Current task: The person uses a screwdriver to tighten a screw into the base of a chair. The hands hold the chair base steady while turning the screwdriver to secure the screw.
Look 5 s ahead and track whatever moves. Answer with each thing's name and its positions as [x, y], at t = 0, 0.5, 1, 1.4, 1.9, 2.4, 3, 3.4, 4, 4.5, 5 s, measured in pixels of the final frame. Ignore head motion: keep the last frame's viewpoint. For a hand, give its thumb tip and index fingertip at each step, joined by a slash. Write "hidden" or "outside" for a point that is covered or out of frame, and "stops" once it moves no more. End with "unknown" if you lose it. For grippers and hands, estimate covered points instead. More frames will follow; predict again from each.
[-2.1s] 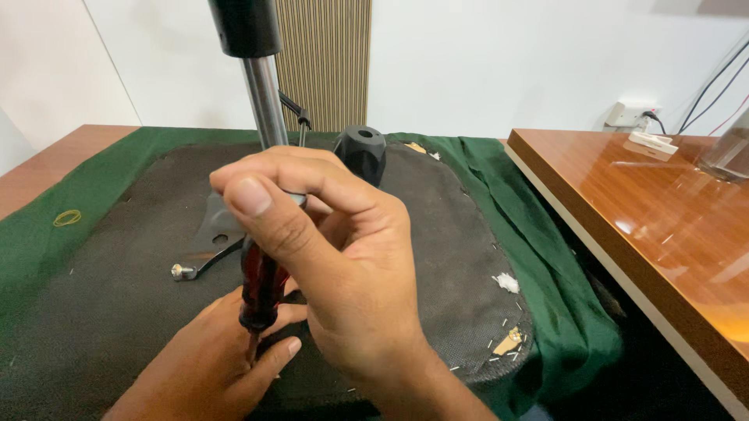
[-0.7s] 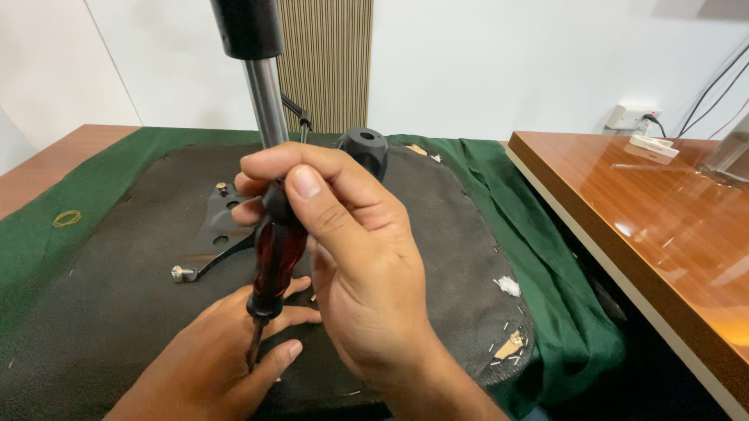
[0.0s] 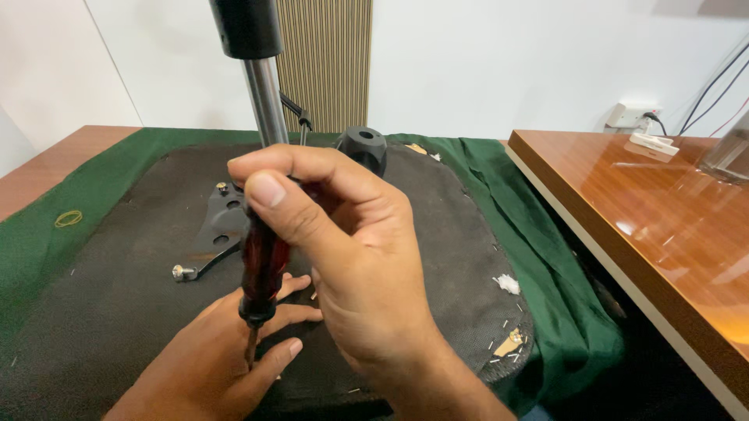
red and black screwdriver: [263, 271] [268, 274] [267, 269] [265, 274] [263, 273] [269, 268] [254, 286] [268, 281] [267, 282] [269, 279] [272, 274]
right hand: [269, 179]/[244, 168] [257, 197]/[245, 172] [296, 179]/[254, 172] [271, 190]/[246, 184] [266, 183]/[237, 181] [286, 180]/[253, 155] [231, 204]/[215, 187] [288, 187]/[229, 180] [246, 195]/[229, 178] [254, 182]/[225, 191] [257, 184]/[232, 169]

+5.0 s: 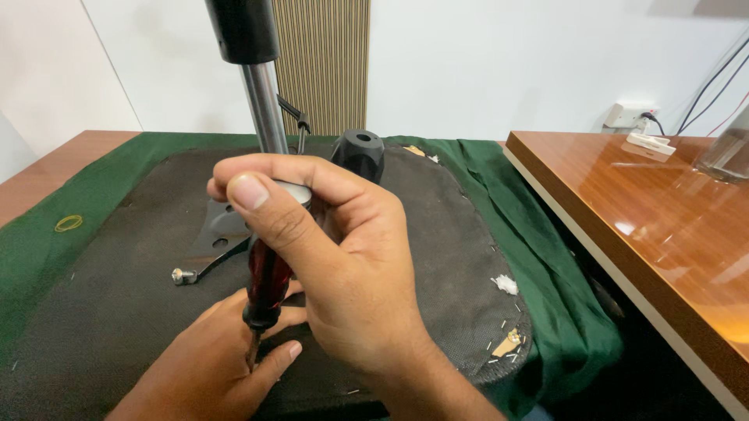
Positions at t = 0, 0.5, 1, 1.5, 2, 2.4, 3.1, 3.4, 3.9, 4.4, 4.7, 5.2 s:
red and black screwdriver: [268, 278] [268, 280] [267, 277] [260, 278] [254, 277] [256, 275] [254, 275] [253, 276] [255, 279] [253, 287] [260, 277] [260, 288]
left hand: [297, 352]/[311, 320] [297, 354]/[315, 322] [299, 352]/[316, 322] [297, 352]/[314, 312] [299, 350]/[314, 312] [299, 350]/[312, 314] [297, 352]/[308, 304] [297, 354]/[310, 309] [298, 349]/[316, 320] [292, 347]/[315, 317] [296, 347]/[320, 315] [283, 372]/[315, 329]
right hand: [253, 190]/[229, 175] [258, 190]/[226, 190] [257, 189]/[227, 166] [262, 182]/[213, 172] [252, 184]/[211, 170] [256, 197]/[238, 167] [266, 187]/[242, 166] [232, 210]/[234, 183] [257, 204]/[232, 182] [272, 198]/[236, 199] [268, 200]/[237, 193] [236, 234]/[227, 210]

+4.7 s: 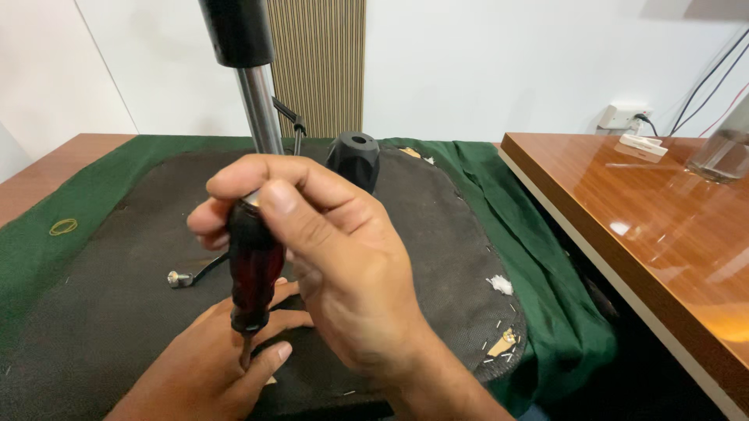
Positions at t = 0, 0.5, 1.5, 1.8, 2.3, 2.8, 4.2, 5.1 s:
red and black screwdriver: [253, 282] [253, 294] [233, 300] [255, 285] [238, 288] [229, 296] [245, 273] [241, 282]
left hand: [292, 351]/[316, 319] [279, 376]/[311, 332] [288, 362]/[313, 332] [285, 356]/[315, 333] [284, 357]/[308, 333] [288, 361]/[315, 338] [285, 347]/[311, 328] [289, 354]/[307, 329]
right hand: [260, 205]/[229, 198] [228, 239]/[220, 215] [243, 236]/[214, 238] [244, 214]/[226, 200] [203, 224]/[195, 203] [212, 237]/[197, 231] [236, 221]/[227, 193] [209, 209]/[204, 200]

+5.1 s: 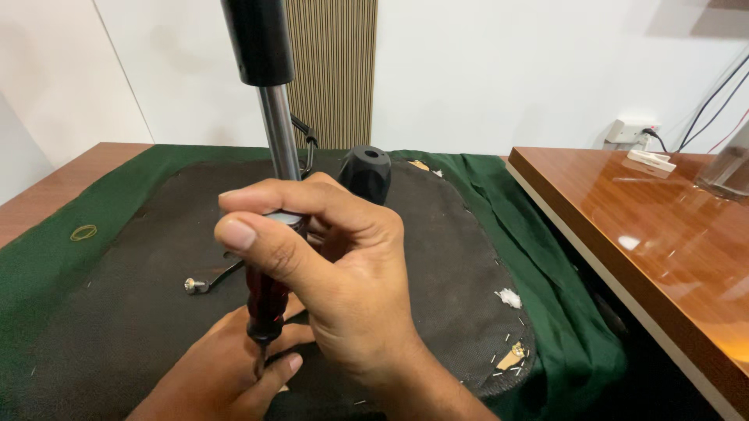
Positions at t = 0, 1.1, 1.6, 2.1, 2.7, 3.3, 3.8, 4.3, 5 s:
red and black screwdriver: [267, 297] [283, 290] [271, 292] [273, 286] [262, 295] [264, 297] [258, 300] [254, 298] [258, 291]
left hand: [301, 365]/[318, 341] [303, 364]/[321, 343] [300, 368]/[319, 343] [298, 370]/[306, 348] [301, 364]/[320, 336] [300, 368]/[320, 335] [301, 368]/[320, 336] [300, 367]/[314, 340] [294, 366]/[296, 339]
right hand: [240, 229]/[235, 220] [332, 190]/[273, 196] [272, 218]/[248, 200] [302, 198]/[251, 200] [290, 202]/[245, 232] [277, 220]/[238, 221] [267, 229]/[242, 218] [243, 253]/[238, 214] [191, 283]/[206, 212]

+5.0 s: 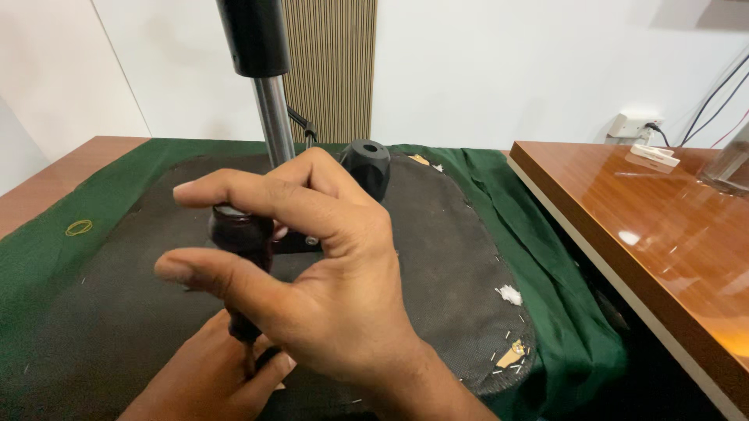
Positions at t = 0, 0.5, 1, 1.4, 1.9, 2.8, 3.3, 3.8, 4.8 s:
red and black screwdriver: [245, 287] [217, 305] [235, 278] [222, 287] [219, 273] [234, 266] [237, 290] [237, 271] [239, 278]
left hand: [289, 361]/[291, 333] [293, 346]/[299, 323] [285, 358]/[277, 327] [291, 357]/[287, 342] [290, 359]/[284, 328] [285, 357]/[273, 329] [292, 355]/[296, 337] [286, 357]/[285, 346] [294, 356]/[301, 329]
right hand: [173, 277]/[190, 203] [188, 310]/[167, 249] [173, 285]/[184, 212] [189, 288]/[170, 196] [158, 286]/[162, 210] [180, 275]/[191, 182] [204, 262]/[189, 173] [194, 253]/[205, 172] [214, 230]/[205, 160]

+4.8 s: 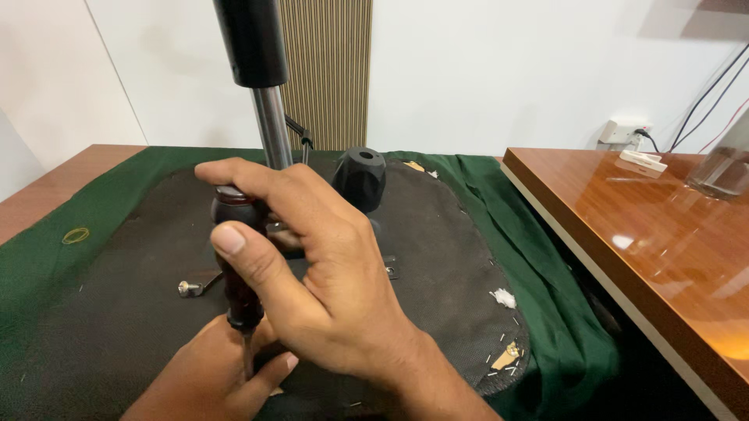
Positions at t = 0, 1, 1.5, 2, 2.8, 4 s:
left hand: [292, 361]/[299, 335] [289, 359]/[289, 341] [288, 355]/[282, 338] [294, 352]/[297, 328] [296, 354]/[297, 330] [283, 357]/[291, 325]
right hand: [218, 237]/[209, 171] [226, 246]/[223, 167] [182, 276]/[205, 197] [227, 269]/[214, 172] [246, 254]/[239, 176] [197, 258]/[226, 194]

